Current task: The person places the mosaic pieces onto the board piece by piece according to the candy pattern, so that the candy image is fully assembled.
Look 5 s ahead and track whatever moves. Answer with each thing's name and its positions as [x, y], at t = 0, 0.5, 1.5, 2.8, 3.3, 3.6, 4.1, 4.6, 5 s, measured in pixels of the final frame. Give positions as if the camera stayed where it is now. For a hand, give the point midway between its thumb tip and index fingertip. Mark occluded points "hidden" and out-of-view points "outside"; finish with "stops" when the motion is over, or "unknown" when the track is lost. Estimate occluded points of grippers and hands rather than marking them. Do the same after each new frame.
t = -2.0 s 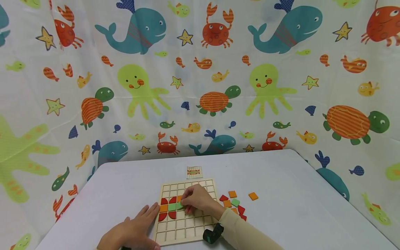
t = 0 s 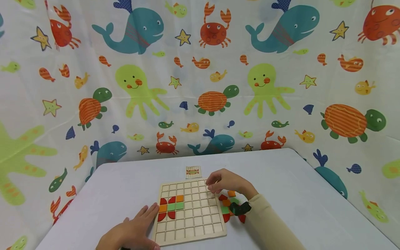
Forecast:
orange square mosaic tile: [252, 195] [252, 195] [252, 195] [249, 188] [247, 182] [245, 180] [238, 178] [229, 179] [223, 180]
right hand: [204, 188] [226, 182] [248, 195] [245, 186] [241, 181] [240, 180] [234, 177] [226, 178] [219, 179]

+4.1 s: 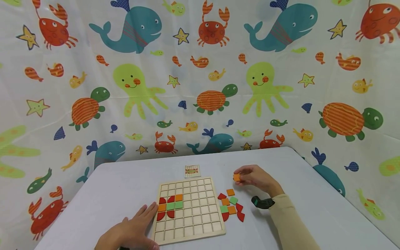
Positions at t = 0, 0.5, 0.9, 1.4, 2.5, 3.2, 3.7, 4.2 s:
orange square mosaic tile: [237, 177] [228, 178] [222, 179] [215, 181] [191, 197] [184, 205] [182, 207] [180, 209]
right hand: [233, 176] [224, 177] [218, 178] [211, 179] [187, 195] [180, 203] [178, 206] [176, 208]

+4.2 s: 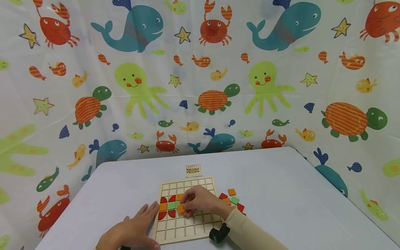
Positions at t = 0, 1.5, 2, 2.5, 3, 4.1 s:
right hand: [177, 207] [176, 212] [175, 212] [177, 210] [179, 206] [202, 180]

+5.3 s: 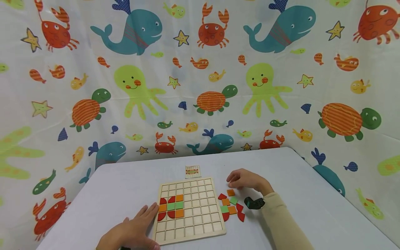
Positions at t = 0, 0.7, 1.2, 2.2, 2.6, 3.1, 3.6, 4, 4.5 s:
orange square mosaic tile: [231, 192] [230, 192] [230, 192] [226, 187] [225, 182] [227, 183] [219, 187] [215, 186] [207, 185]
right hand: [225, 186] [224, 192] [224, 192] [222, 188] [222, 184] [223, 185] [215, 185] [212, 184] [204, 184]

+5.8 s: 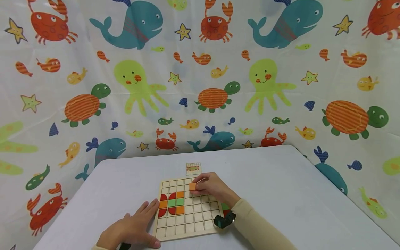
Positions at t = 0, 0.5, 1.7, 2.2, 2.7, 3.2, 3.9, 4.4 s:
orange square mosaic tile: [193, 187] [191, 190] [188, 192] [188, 193] [191, 197] stops
right hand: [190, 185] [187, 190] [184, 191] [184, 193] [187, 197] [187, 198] [189, 192] [198, 188]

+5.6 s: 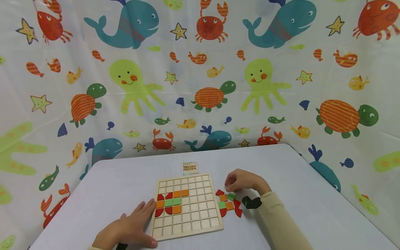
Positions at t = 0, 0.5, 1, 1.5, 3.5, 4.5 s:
green square mosaic tile: [231, 197] [229, 196] [229, 193] hidden [216, 178] [207, 182]
right hand: [223, 191] [225, 196] [226, 194] [226, 192] [212, 176] [204, 180]

